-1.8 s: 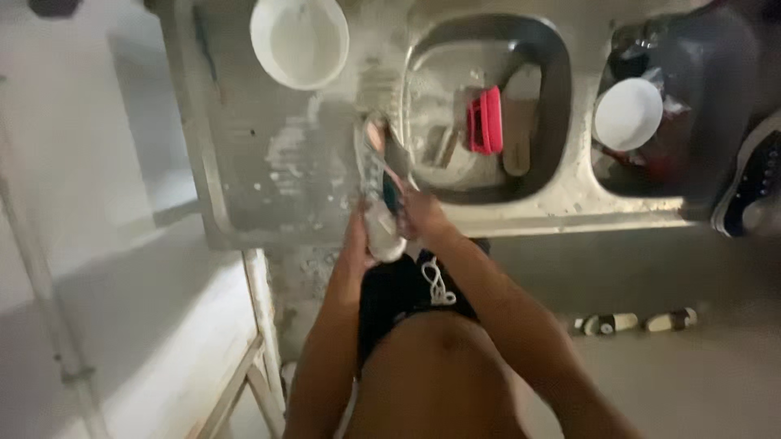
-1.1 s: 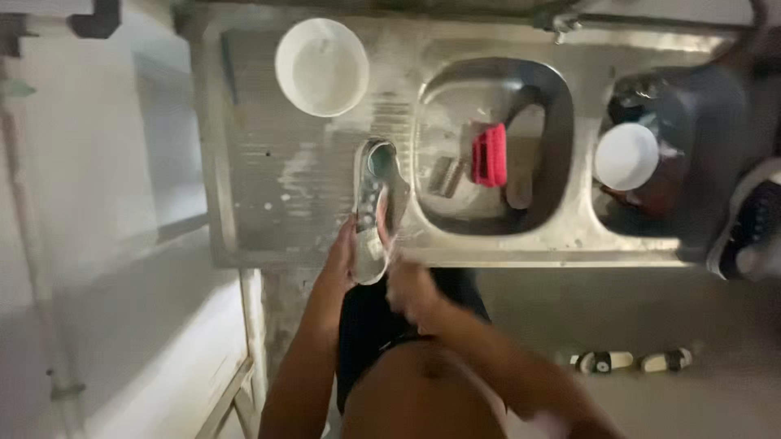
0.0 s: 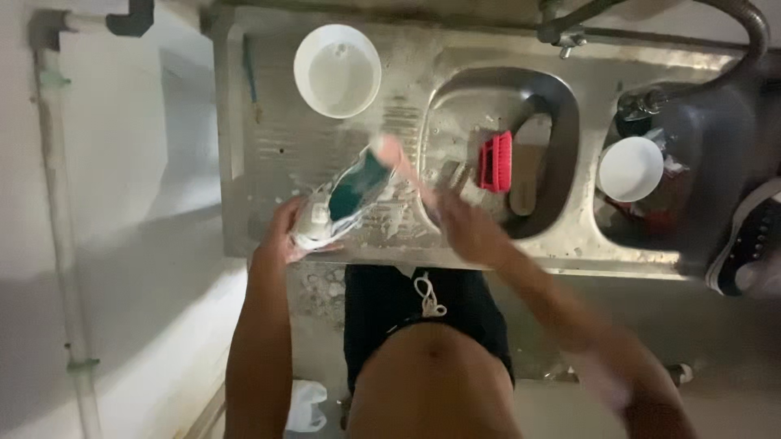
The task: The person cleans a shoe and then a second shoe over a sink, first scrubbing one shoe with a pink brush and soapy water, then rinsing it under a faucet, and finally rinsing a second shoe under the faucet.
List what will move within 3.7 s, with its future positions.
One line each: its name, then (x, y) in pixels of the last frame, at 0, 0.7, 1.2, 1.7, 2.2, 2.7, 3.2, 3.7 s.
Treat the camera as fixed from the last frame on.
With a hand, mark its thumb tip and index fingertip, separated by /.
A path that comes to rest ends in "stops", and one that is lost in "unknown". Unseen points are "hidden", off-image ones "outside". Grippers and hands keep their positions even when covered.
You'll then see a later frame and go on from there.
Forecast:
sneaker with teal interior: (345, 199) (325, 169) (389, 138) (386, 149) (392, 177) (388, 164) (402, 158) (396, 165)
pink long-handled brush: (412, 178) (426, 131) (419, 176) (419, 183) (406, 210) (400, 218) (400, 225) (393, 234)
left hand: (324, 205)/(336, 203) (293, 163)/(259, 155) (393, 114)/(370, 86) (397, 139)/(384, 113) (398, 180)/(379, 153) (382, 172)/(375, 141) (402, 162)/(404, 131) (401, 162)/(386, 134)
right hand: (446, 222)/(437, 203) (451, 163)/(452, 159) (438, 198)/(443, 193) (429, 200)/(438, 204) (406, 205)/(407, 218) (397, 214)/(404, 231) (407, 223)/(413, 240) (402, 242)/(407, 259)

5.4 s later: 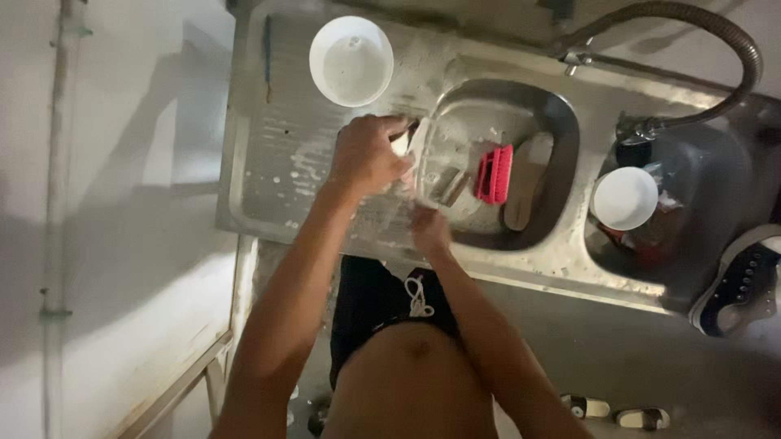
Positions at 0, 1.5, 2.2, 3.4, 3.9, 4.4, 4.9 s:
sneaker with teal interior: (411, 144) (433, 128) (391, 148) (409, 166) (424, 157) (423, 152) (454, 206)
pink long-handled brush: (412, 195) (415, 210) (388, 202) (412, 202) (405, 214) (416, 217) (429, 223)
left hand: (412, 150)/(407, 127) (447, 123)/(436, 105) (392, 151)/(385, 124) (414, 165)/(402, 159) (431, 164)/(421, 154) (428, 161)/(422, 147) (399, 209)/(393, 204)
right hand: (412, 217)/(415, 217) (411, 192)/(411, 191) (396, 210)/(392, 211) (416, 212)/(420, 218) (408, 225)/(409, 231) (415, 228)/(408, 235) (439, 230)/(439, 224)

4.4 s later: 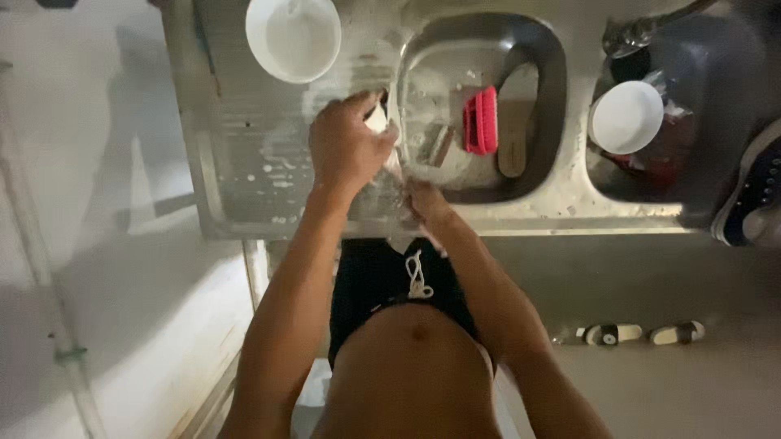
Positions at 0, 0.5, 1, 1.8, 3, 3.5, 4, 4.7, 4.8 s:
sneaker with teal interior: (382, 122) (438, 170) (437, 152) (368, 138) (358, 158) (361, 175) (366, 155) (355, 162) (353, 170)
pink long-handled brush: (405, 188) (418, 192) (433, 196) (395, 183) (382, 188) (383, 187) (384, 186) (396, 197) (401, 193)
left hand: (390, 130)/(379, 117) (380, 186)/(374, 181) (423, 196)/(404, 196) (370, 138)/(342, 125) (359, 156)/(350, 138) (366, 167)/(352, 153) (371, 167)/(358, 148) (358, 162)/(347, 148) (361, 165)/(350, 152)
right hand: (406, 200)/(401, 209) (427, 199)/(427, 192) (443, 188)/(439, 180) (407, 199)/(396, 181) (384, 202)/(392, 203) (382, 204)/(376, 198) (380, 197)/(380, 203) (410, 215)/(401, 203) (418, 212)/(425, 210)

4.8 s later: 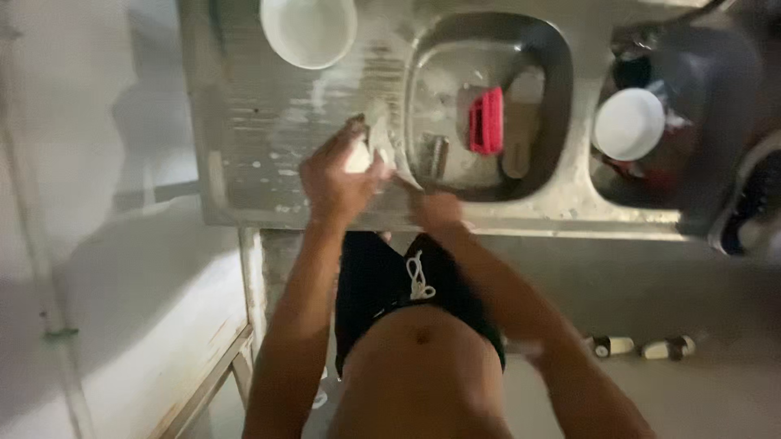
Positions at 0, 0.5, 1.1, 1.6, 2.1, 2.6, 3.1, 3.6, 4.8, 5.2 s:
sneaker with teal interior: (370, 146) (373, 153) (367, 160) (371, 159) (364, 142) (365, 136) (391, 129) (374, 126) (353, 124) (356, 119)
pink long-handled brush: (406, 185) (444, 185) (394, 182) (390, 152) (376, 129) (377, 131) (419, 148) (409, 143) (383, 187) (387, 180)
left hand: (378, 142)/(368, 128) (367, 142)/(353, 126) (331, 198)/(309, 191) (348, 209)/(320, 211) (352, 201)/(344, 204) (371, 198)/(356, 198) (351, 162)/(342, 159) (359, 194)/(350, 173) (312, 169)/(338, 166) (318, 170)/(342, 164)
right hand: (423, 205)/(429, 204) (446, 194)/(442, 168) (407, 200)/(385, 161) (392, 170)/(382, 131) (375, 154)/(373, 127) (357, 163)/(395, 112) (402, 158)/(399, 151) (395, 146)/(396, 153) (382, 212)/(368, 189) (387, 218)/(390, 218)

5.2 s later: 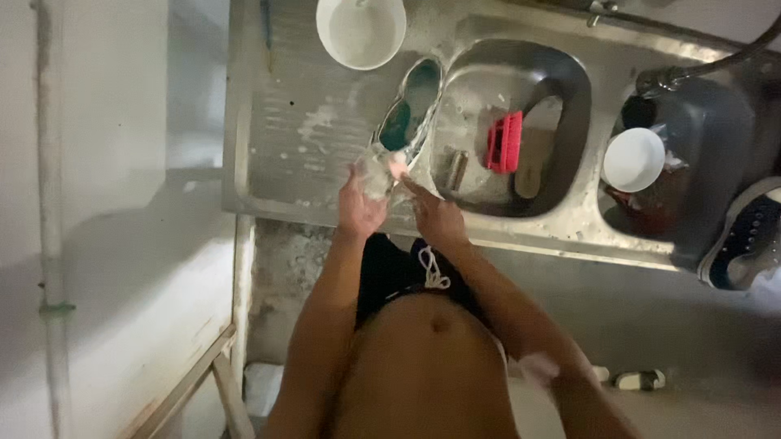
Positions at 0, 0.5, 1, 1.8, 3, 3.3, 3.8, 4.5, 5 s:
sneaker with teal interior: (399, 128) (401, 134) (398, 138) (399, 142) (394, 129) (394, 140) (410, 142) (409, 148) (390, 157)
pink long-handled brush: (416, 190) (418, 189) (420, 192) (388, 200) (548, 119) (533, 151) (487, 131) stops
small wooden scrub brush: (456, 169) (456, 169) (456, 169) (456, 169) (456, 169) (456, 169) (464, 180) (459, 181) (460, 148)
left hand: (356, 172)/(378, 169) (353, 171)/(379, 167) (358, 178)/(372, 180) (388, 195)/(383, 177) (379, 194)/(364, 177) (372, 188)/(362, 187) (364, 186)/(360, 169) (383, 100)/(356, 80) (425, 185)/(412, 159)
right hand: (413, 226)/(414, 227) (411, 221)/(399, 203) (407, 221)/(410, 217) (392, 220)/(394, 213) (502, 170)/(502, 138) (480, 176)/(489, 157) (461, 180)/(464, 163) (446, 186)/(450, 165) (460, 149)/(473, 138)

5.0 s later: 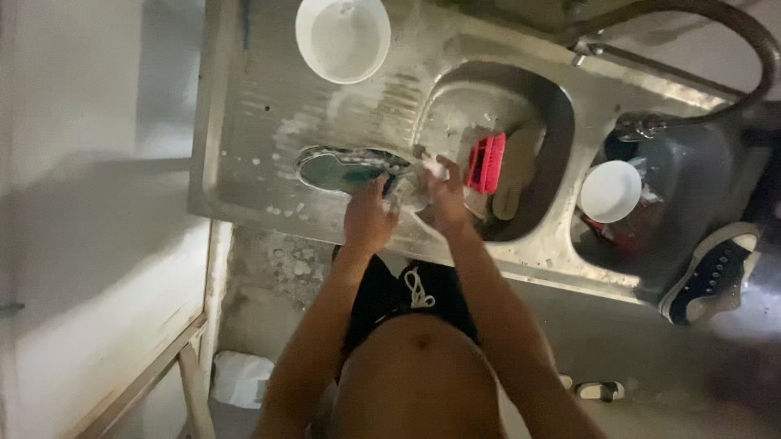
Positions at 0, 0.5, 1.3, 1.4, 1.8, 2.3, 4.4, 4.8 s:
sneaker with teal interior: (362, 172) (396, 164) (380, 160) (387, 162) (373, 147) (371, 146) (382, 159) (368, 154)
small wooden scrub brush: (436, 169) (472, 144) (418, 195) (418, 190) (386, 172) (349, 184) (330, 199) (326, 198)
left hand: (396, 204)/(386, 175) (414, 154)/(405, 113) (362, 149)/(349, 131) (349, 159)/(341, 149) (345, 179)/(334, 172) (339, 196)/(338, 182) (340, 220)/(337, 210) (348, 216)/(347, 185)
right hand: (435, 171)/(451, 159) (463, 134)/(486, 128) (409, 215)/(415, 182) (400, 207)/(429, 167) (382, 181)/(404, 154) (360, 213)/(351, 170) (335, 201)/(347, 169) (336, 200)/(352, 172)

